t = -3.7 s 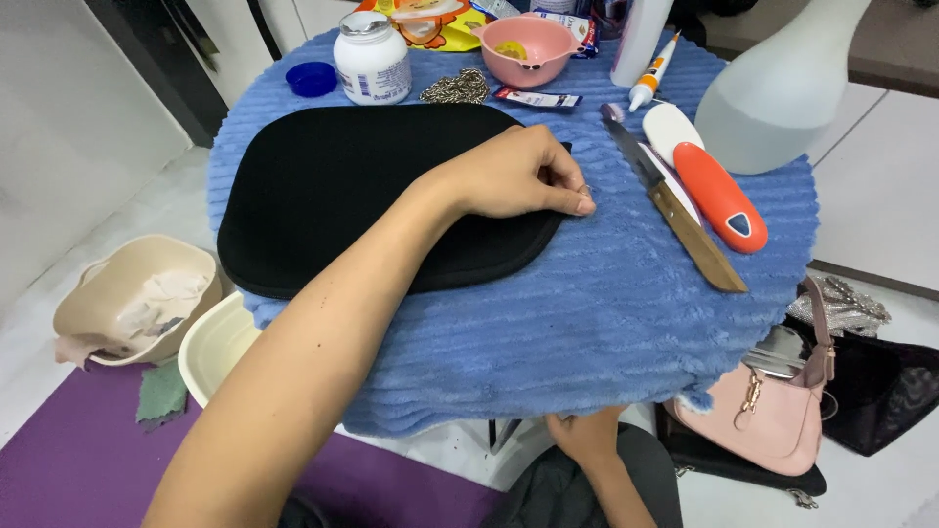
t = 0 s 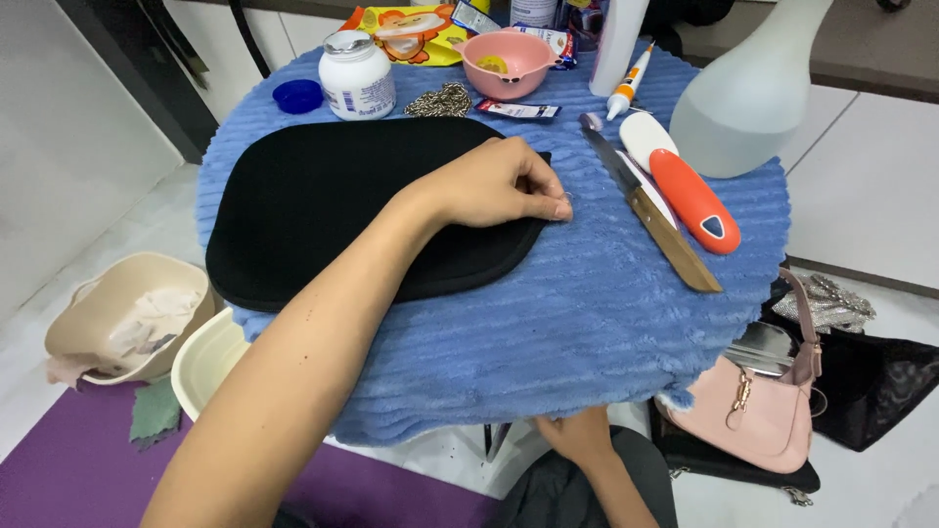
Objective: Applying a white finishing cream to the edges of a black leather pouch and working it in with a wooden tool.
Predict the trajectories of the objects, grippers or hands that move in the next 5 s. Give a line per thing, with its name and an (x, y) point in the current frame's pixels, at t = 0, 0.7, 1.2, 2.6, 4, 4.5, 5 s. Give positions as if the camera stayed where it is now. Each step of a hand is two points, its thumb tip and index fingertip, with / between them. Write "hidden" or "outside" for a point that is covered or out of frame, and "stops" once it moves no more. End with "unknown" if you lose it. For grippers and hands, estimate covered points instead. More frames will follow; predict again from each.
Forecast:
left hand: (567, 214)/(569, 217) (567, 214)/(569, 217) (572, 223)/(567, 227) (569, 223)/(569, 226) (569, 226)/(566, 222) (571, 204)/(570, 211) (555, 208)/(548, 210)
right hand: (532, 405)/(547, 396) (528, 395)/(542, 387) (525, 415)/(543, 383) (519, 406)/(528, 404) (617, 459)/(621, 473) (591, 144)/(583, 137) (531, 136)/(531, 128)

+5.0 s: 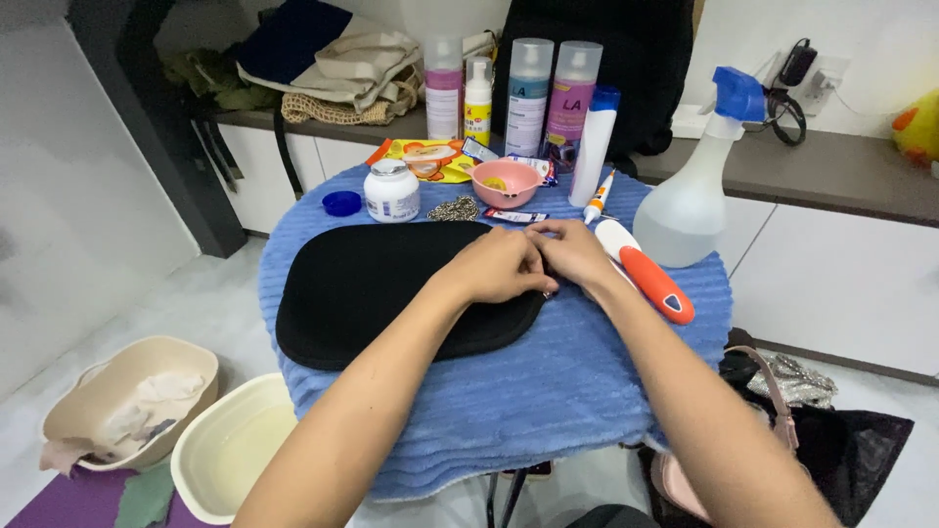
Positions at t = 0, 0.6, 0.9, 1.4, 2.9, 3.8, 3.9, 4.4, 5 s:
black zippered pouch: (399, 290) (407, 290) (410, 282) (414, 283) (438, 281) (454, 280) (453, 274) (460, 300) (474, 291)
left hand: (550, 286)/(544, 288) (546, 283)/(539, 279) (549, 263)/(535, 270) (542, 268)/(543, 257) (489, 349)/(483, 358) (292, 326)/(281, 351) (291, 331)/(283, 350) (310, 345)/(301, 361) (303, 282)/(304, 289)
right hand: (526, 233)/(525, 228) (520, 233)/(517, 224) (525, 227)/(521, 218) (517, 239)/(506, 226) (478, 293)/(467, 308) (532, 313)/(492, 298) (527, 323)/(489, 307) (364, 359)/(369, 325) (395, 266)/(399, 289)

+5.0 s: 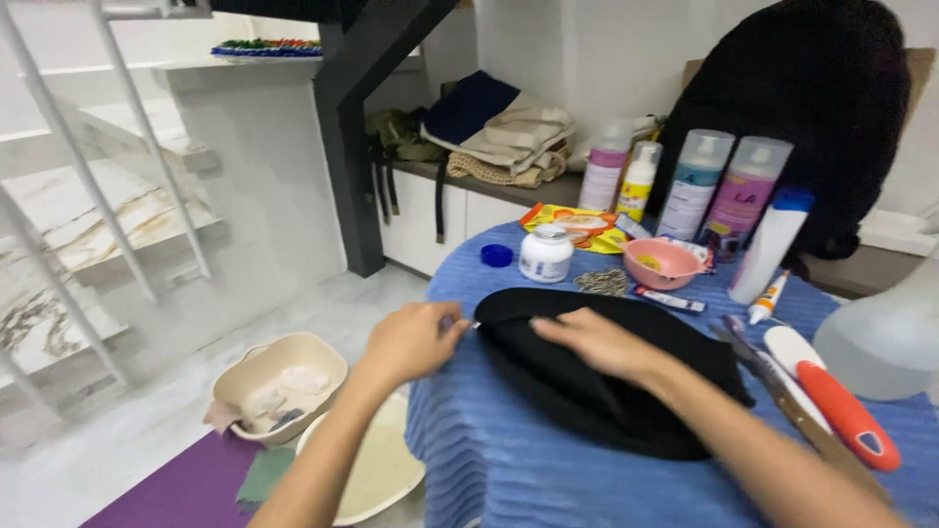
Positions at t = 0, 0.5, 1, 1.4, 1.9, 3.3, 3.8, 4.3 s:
left hand: (461, 324)/(456, 330) (552, 231)/(559, 218) (565, 255)/(546, 242) (559, 257)/(541, 237) (530, 266)/(527, 259) (432, 387)/(482, 362) (437, 414)/(484, 354) (445, 408)/(478, 334)
right hand: (537, 326)/(533, 348) (530, 335)/(516, 308) (527, 335)/(513, 317) (528, 334)/(517, 322) (530, 334)/(520, 322) stops

